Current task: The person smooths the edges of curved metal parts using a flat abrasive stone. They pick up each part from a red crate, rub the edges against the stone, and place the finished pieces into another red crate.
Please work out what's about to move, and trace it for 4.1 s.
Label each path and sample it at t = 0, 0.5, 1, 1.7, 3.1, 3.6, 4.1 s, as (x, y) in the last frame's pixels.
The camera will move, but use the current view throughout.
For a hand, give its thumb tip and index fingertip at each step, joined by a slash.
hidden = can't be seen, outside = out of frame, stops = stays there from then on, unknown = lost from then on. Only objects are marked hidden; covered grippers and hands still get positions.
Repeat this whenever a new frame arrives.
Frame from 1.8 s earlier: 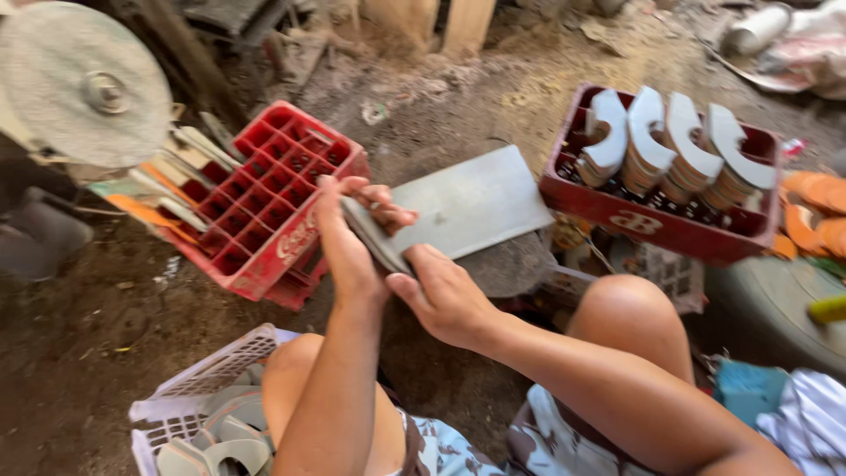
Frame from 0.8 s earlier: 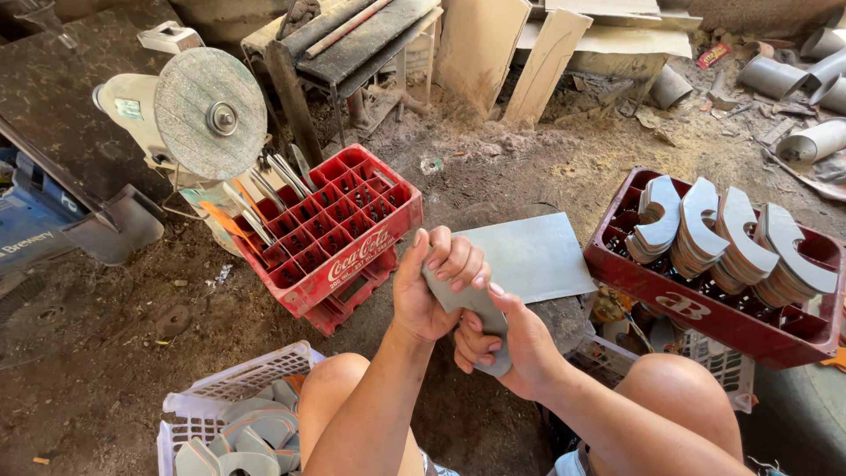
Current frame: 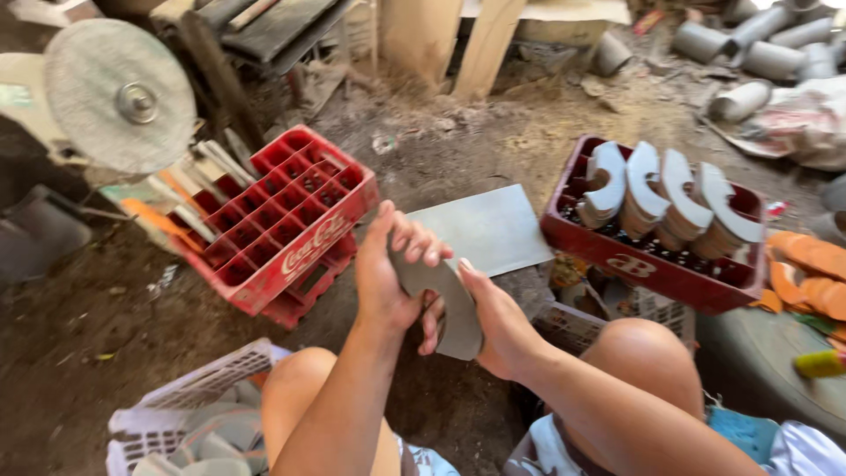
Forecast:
grey curved layered part: (447, 294) (436, 278) (442, 284) (454, 284) (689, 177) (682, 176) (674, 176)
left hand: (380, 207)/(393, 247) (362, 208)/(402, 236) (370, 209)/(401, 234) (435, 228)/(459, 243) (438, 219)/(438, 202) (284, 192)/(288, 189) (198, 225)/(182, 234)
right hand: (462, 267)/(432, 300) (456, 282)/(432, 306) (460, 282)/(435, 307) (476, 276)/(449, 299) (656, 157)/(670, 151) (386, 296)/(386, 276) (384, 285)/(390, 269)

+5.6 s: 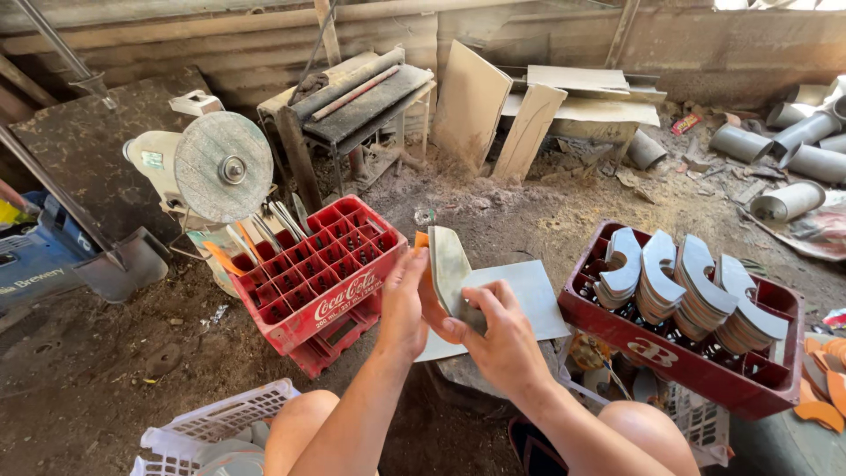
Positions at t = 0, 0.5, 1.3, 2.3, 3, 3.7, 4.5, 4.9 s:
orange curved flat piece: (428, 288) (416, 296) hidden hidden (410, 314) stops
grey curved flat piece: (440, 275) (420, 286) (409, 304) (394, 291) (412, 282) (508, 276) (397, 286) (398, 287)
grey-beige curved flat piece: (453, 271) (433, 279) (505, 263) (424, 314) (448, 301) (480, 268) (429, 315) (431, 317)
left hand: (416, 249)/(429, 249) (411, 257)/(439, 262) (376, 248)/(415, 258) (363, 257)/(403, 251) (363, 260)/(402, 250) (365, 261)/(399, 253) (359, 251)/(405, 247) (362, 252)/(405, 247)
right hand: (447, 321)/(464, 293) (424, 333)/(443, 300) (492, 290)/(494, 302) (417, 355)/(434, 325) (433, 347)/(435, 321) (482, 308)/(471, 287) (416, 348)/(432, 322) (416, 349)/(438, 328)

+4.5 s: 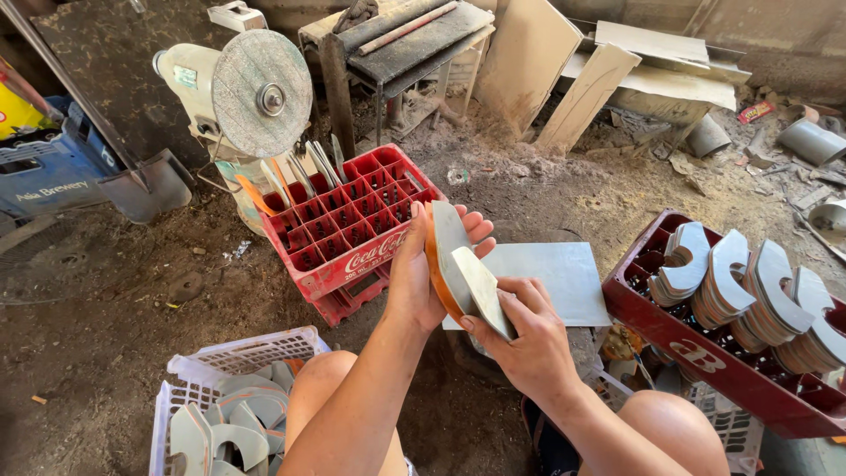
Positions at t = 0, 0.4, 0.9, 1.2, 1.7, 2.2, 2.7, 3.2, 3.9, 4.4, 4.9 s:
grey curved flat piece: (448, 251) (449, 253) (477, 246) (514, 228) (444, 257) (445, 252) (443, 254) (443, 253) (424, 274) (421, 282) (421, 286)
grey-beige curved flat piece: (481, 288) (481, 290) (510, 278) (555, 261) (475, 297) (474, 296) (471, 298) (470, 299) (535, 268) (507, 284) (508, 287)
left hand: (410, 207)/(459, 209) (415, 209)/(461, 210) (406, 209)/(450, 211) (402, 209)/(445, 210) (411, 213)/(457, 212) (410, 212)/(459, 212) (411, 214)/(459, 214) (412, 214)/(458, 215) (379, 210)/(426, 206) (374, 215)/(422, 211) (373, 217)/(426, 217)
right hand: (464, 321)/(483, 295) (462, 322)/(486, 303) (483, 316)/(500, 289) (509, 299)/(520, 273) (460, 327)/(481, 302) (459, 327)/(481, 305) (458, 328)/(478, 302) (458, 328)/(478, 302) (511, 293)/(497, 280) (480, 324)/(476, 316) (480, 326)/(482, 326)

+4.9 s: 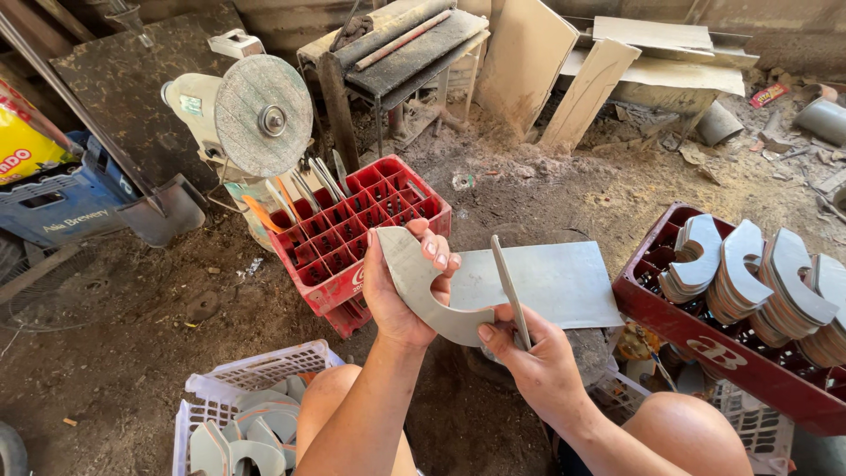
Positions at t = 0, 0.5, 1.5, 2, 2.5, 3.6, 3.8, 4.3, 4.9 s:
orange curved flat piece: hidden hidden hidden hidden hidden (471, 278) (477, 271) (485, 259) (479, 268)
grey curved flat piece: (420, 295) (422, 296) (448, 285) (484, 249) (466, 287) (486, 271) (493, 275) (501, 256) (496, 261)
grey-beige curved flat piece: (509, 291) (510, 292) (531, 273) (581, 260) (544, 257) (467, 265) (468, 272) (473, 254) (473, 268)
left hand: (368, 230)/(420, 227) (366, 232)/(416, 228) (427, 228)/(451, 219) (525, 189)/(589, 220) (499, 203)/(532, 207) (460, 224)/(490, 213) (447, 217)/(491, 215) (452, 217)/(508, 207) (457, 215)/(505, 201)
right hand: (483, 332)/(486, 331) (483, 333)/(490, 335) (504, 317)/(503, 316) (552, 307)/(547, 289) (541, 324)/(524, 306) (499, 326)/(511, 298) (517, 325)/(527, 299) (512, 307)/(526, 274) (504, 308)/(520, 271)

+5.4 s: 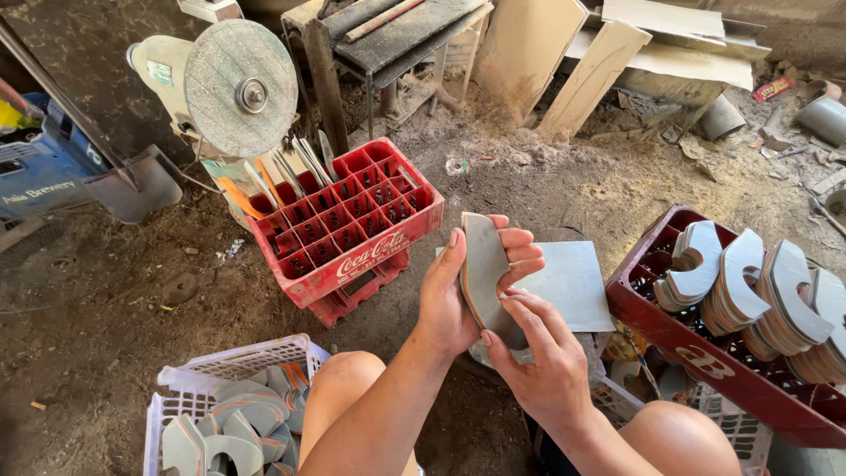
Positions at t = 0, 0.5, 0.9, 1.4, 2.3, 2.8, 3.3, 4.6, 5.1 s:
grey curved flat piece: (485, 278) (485, 277) (487, 280) (488, 281) (488, 283) (478, 289) (484, 274) (459, 286) (467, 288)
left hand: (449, 231)/(498, 222) (447, 234)/(501, 224) (449, 238)/(503, 228) (449, 239)/(503, 227) (453, 242)/(510, 235) (439, 266)/(507, 260) (447, 223)/(499, 219) (443, 220)/(469, 214) (451, 224)/(478, 217)
right hand: (489, 335)/(504, 298) (488, 334)/(503, 298) (488, 337)/(503, 300) (487, 335)/(504, 300) (489, 339)/(504, 301) (487, 334)/(508, 301) (486, 341)/(513, 292) (473, 346)/(494, 289) (489, 348)/(490, 303)

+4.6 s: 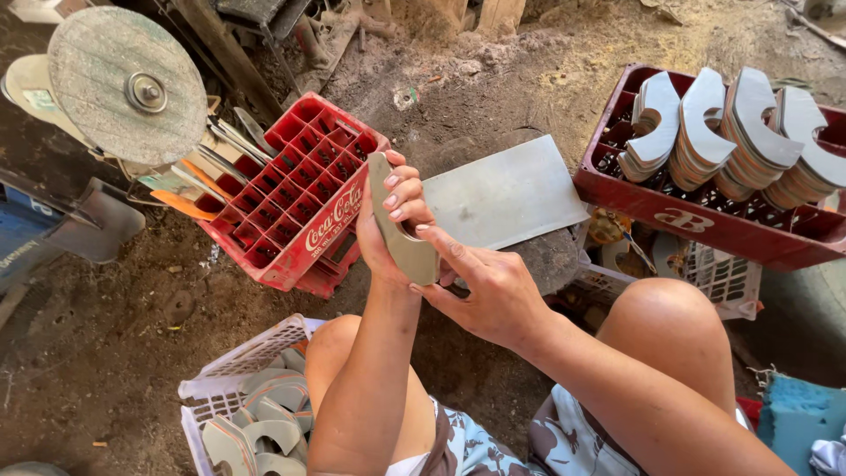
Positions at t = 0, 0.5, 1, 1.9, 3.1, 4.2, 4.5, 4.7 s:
grey curved flat piece: (398, 235) (405, 235) (381, 232) (439, 253) (433, 274) (435, 287) (431, 256) (451, 242)
grey-beige curved flat piece: (394, 238) (401, 236) (377, 235) (435, 255) (427, 279) (431, 291) (426, 258) (446, 244)
left hand: (369, 172)/(390, 158) (376, 174)/(398, 159) (333, 174)/(380, 159) (426, 180)/(433, 211) (411, 179)/(412, 221) (421, 188)/(431, 217) (387, 181)/(414, 211) (427, 186)/(450, 197)
right hand: (425, 290)/(426, 229) (437, 288)/(429, 244) (444, 271)/(425, 255) (435, 282)/(462, 268) (447, 275)/(461, 289) (439, 274)/(451, 294) (430, 290)/(457, 289) (475, 255)/(471, 296)

